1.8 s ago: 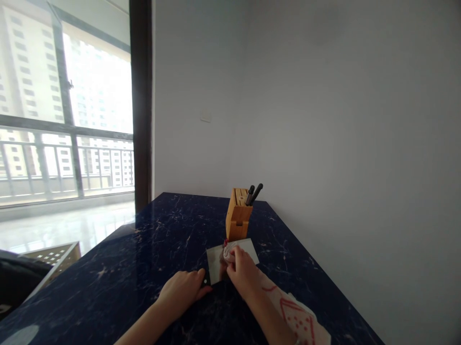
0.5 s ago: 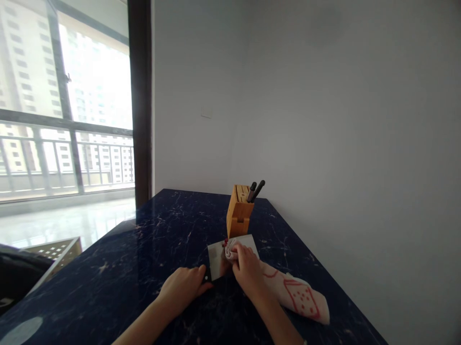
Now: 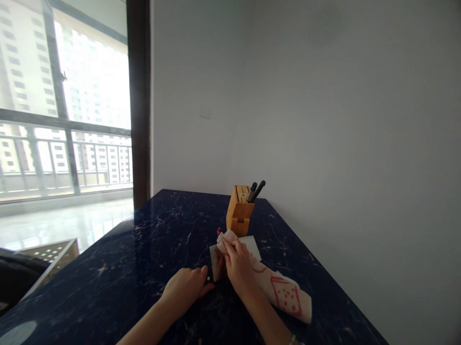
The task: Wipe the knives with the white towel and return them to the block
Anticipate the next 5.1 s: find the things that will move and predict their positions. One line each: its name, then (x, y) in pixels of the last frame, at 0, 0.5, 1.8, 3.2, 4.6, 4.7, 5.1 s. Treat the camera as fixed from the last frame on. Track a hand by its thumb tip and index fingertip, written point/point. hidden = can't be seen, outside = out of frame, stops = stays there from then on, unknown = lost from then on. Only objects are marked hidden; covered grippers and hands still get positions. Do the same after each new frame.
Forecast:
steel cleaver with black handle: (219, 263) (229, 257) (228, 256) (227, 257) (221, 263) stops
white towel with red pattern: (268, 281) (258, 278) (276, 296) (274, 302) (274, 290) (267, 285) (273, 286)
right hand: (227, 257)/(220, 240) (220, 259)/(212, 245) (225, 272)/(221, 273) (222, 274)/(216, 275) (232, 261)/(224, 245) (228, 264)/(218, 247) (234, 254)/(227, 243)

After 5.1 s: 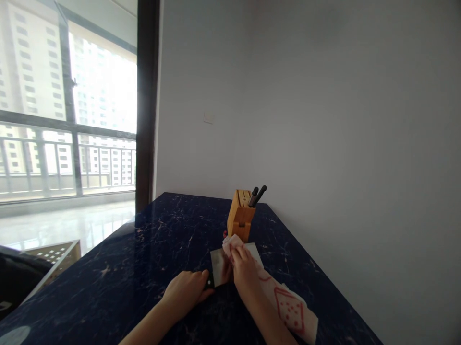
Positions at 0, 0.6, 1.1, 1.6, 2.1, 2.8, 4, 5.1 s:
white towel with red pattern: (274, 291) (274, 304) (277, 310) (274, 311) (285, 311) (285, 294) (277, 297) (287, 288)
right hand: (235, 258)/(228, 247) (225, 276)/(217, 276) (225, 279)/(217, 281) (225, 281)/(216, 278) (240, 265)/(235, 260) (248, 257)/(242, 244) (239, 263)/(231, 254) (246, 272)/(239, 257)

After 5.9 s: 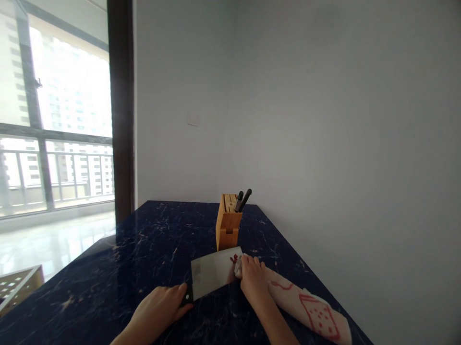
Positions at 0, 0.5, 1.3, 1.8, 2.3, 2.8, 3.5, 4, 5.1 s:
steel cleaver with black handle: (207, 275) (207, 273) (202, 273) (203, 278) (204, 280) (204, 279) (210, 274) (212, 284) (216, 285)
white towel with red pattern: (292, 298) (284, 289) (280, 286) (282, 286) (286, 292) (276, 298) (251, 302) (258, 306) (300, 314)
left hand: (191, 302)/(184, 298) (191, 299)/(185, 296) (185, 297)/(177, 293) (183, 301)/(176, 298) (188, 301)/(179, 299) (189, 303)/(180, 300) (193, 305)/(183, 300) (203, 313)/(192, 309) (202, 311)/(190, 307)
right hand: (248, 270)/(241, 262) (243, 263)/(237, 258) (243, 260)/(238, 254) (246, 263)/(239, 257) (247, 266)/(242, 259) (229, 284)/(223, 277) (202, 296)/(197, 298) (212, 276)/(203, 266) (250, 274)/(244, 271)

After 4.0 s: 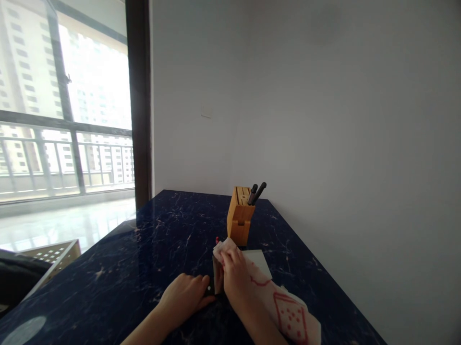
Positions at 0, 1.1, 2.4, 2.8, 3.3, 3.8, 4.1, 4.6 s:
steel cleaver with black handle: (224, 270) (228, 272) (232, 266) (234, 266) (232, 262) (232, 264) (232, 263) (228, 268)
white towel with red pattern: (270, 296) (313, 310) (278, 313) (276, 315) (272, 313) (273, 315) (273, 315) (284, 312)
right hand: (225, 263)/(216, 254) (262, 265)/(255, 262) (224, 282)/(220, 283) (224, 279)/(219, 281) (221, 277)/(218, 281) (225, 281)/(221, 283) (225, 281)/(220, 284) (240, 266)/(231, 260)

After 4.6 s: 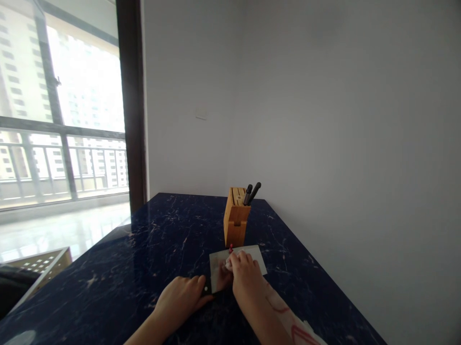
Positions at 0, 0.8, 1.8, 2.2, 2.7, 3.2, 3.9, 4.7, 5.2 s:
white towel with red pattern: (280, 310) (286, 305) (273, 298) (270, 299) (268, 304) (268, 308) (260, 302) (262, 303) (271, 310)
left hand: (212, 293)/(201, 290) (211, 290)/(200, 288) (202, 279)/(201, 286) (201, 281)/(202, 285) (203, 279)/(202, 286) (204, 278)/(202, 287) (203, 279)/(202, 286) (203, 277)/(201, 287) (205, 276)/(198, 289)
right hand: (236, 267)/(227, 262) (228, 265)/(223, 272) (224, 281)/(216, 280) (219, 282)/(218, 284) (219, 282)/(218, 284) (221, 284)/(218, 285) (220, 283)/(217, 282) (222, 282)/(217, 280) (228, 278)/(224, 276)

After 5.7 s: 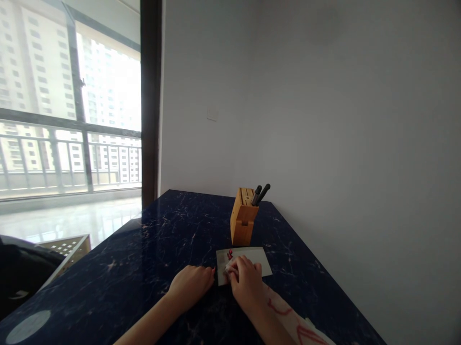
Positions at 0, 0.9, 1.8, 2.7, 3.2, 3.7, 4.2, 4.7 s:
white towel with red pattern: (282, 310) (283, 312) (278, 311) (278, 309) (277, 307) (276, 307) (270, 303) (266, 298)
right hand: (236, 272)/(232, 269) (237, 272)/(233, 268) (229, 275)/(226, 274) (229, 276)/(225, 274) (230, 277)/(227, 271) (226, 279)/(223, 278) (227, 281)/(221, 276) (226, 275)/(221, 273)

